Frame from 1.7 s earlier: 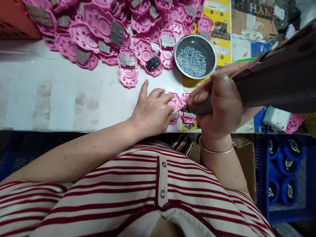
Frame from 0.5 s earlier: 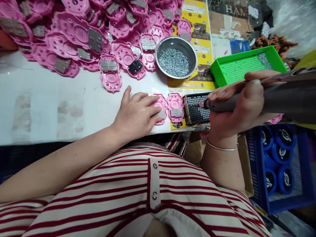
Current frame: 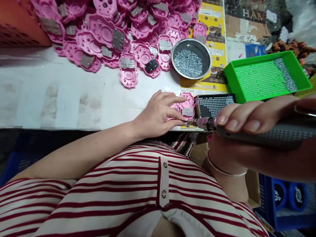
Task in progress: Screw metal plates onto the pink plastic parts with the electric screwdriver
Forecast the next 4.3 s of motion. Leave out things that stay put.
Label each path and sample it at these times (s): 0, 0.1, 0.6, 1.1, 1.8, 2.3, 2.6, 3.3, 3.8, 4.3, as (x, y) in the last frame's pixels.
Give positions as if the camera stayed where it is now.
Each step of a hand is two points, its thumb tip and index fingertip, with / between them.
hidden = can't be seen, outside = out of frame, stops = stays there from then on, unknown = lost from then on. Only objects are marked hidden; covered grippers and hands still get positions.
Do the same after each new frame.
grey electric screwdriver: (270, 110) (266, 111) (242, 121) (240, 109) (263, 111) (291, 105) (289, 102) (268, 111) (244, 122) (238, 108)
left hand: (182, 121)/(185, 118) (180, 121)/(180, 122) (172, 123)/(173, 107) (171, 120)/(172, 109) (173, 120)/(172, 110) (174, 121)/(171, 110) (174, 121)/(171, 110) (180, 129)/(177, 127) (174, 124)/(174, 108) (173, 121)/(174, 109)

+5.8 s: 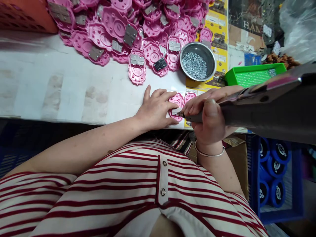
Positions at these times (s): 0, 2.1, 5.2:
grey electric screwdriver: (257, 107) (255, 121) (253, 122)
left hand: (177, 118)/(176, 111) (181, 126)/(179, 109) (171, 72)/(175, 53)
right hand: (201, 99)/(196, 97) (273, 100)/(246, 103) (278, 148)/(302, 142)

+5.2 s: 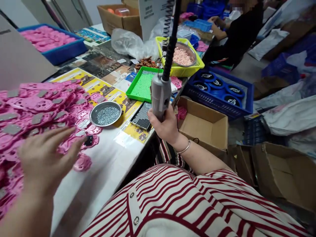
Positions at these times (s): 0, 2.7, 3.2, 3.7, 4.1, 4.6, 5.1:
grey electric screwdriver: (160, 95) (147, 86) (147, 86) (147, 86) (147, 86) (147, 86) hidden
stack of pink plastic parts: (182, 113) (178, 114) (179, 114) (182, 112) (199, 118) (145, 162) (21, 221)
left hand: (88, 136)/(78, 127) (130, 157)/(128, 153) (130, 156)/(127, 153) (130, 156)/(128, 153) (131, 154)/(129, 151) (117, 165)/(113, 158) (57, 225)/outside
right hand: (149, 114)/(155, 101) (175, 112)/(175, 114) (175, 111)/(175, 113) (184, 107)/(182, 109) (204, 119)/(196, 114) (147, 167)/(140, 156) (15, 218)/(35, 209)

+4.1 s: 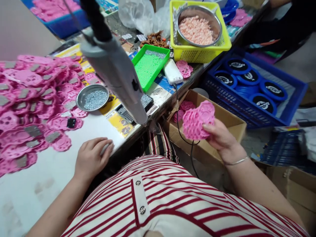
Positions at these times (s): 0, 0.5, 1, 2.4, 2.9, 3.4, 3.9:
stack of pink plastic parts: (198, 121) (99, 162) (11, 174) (20, 174) (20, 176) outside (7, 184)
left hand: (111, 145)/(111, 141) (90, 155)/(90, 146) (21, 197)/outside (41, 186)/outside (32, 196)/outside (4, 211)/outside (22, 204)/outside
right hand: (201, 125)/(195, 116) (91, 174)/(104, 154) outside/(13, 175) (14, 165)/(31, 161) (22, 162)/(36, 158) outside (15, 169)/(24, 160)

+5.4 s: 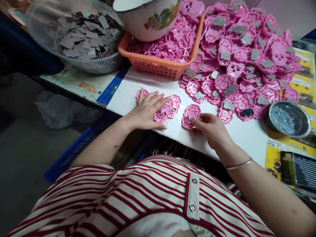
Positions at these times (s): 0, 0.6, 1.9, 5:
stack of pink plastic parts: (170, 109) (162, 103) (161, 105) (165, 112)
left hand: (165, 128)/(170, 98) (160, 114)/(148, 71) (145, 114)/(130, 93) (210, 145)/(209, 133)
right hand: (189, 119)/(195, 116) (174, 113)/(178, 109) (193, 133)/(194, 122) outside

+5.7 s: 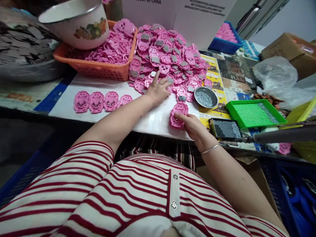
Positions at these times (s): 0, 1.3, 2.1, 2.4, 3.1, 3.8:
stack of pink plastic parts: (179, 116) (170, 115) (178, 121) (175, 122) (172, 119) (169, 117)
left hand: (170, 94)/(170, 96) (163, 127)/(162, 101) (175, 134)/(176, 106) (169, 132)/(173, 104) (164, 131)/(170, 103) (161, 128)/(165, 97)
right hand: (175, 111)/(174, 114) (182, 121)/(183, 116) (192, 124)/(193, 119) (198, 124)/(199, 119) (180, 133)/(181, 125) (158, 128)/(162, 111)

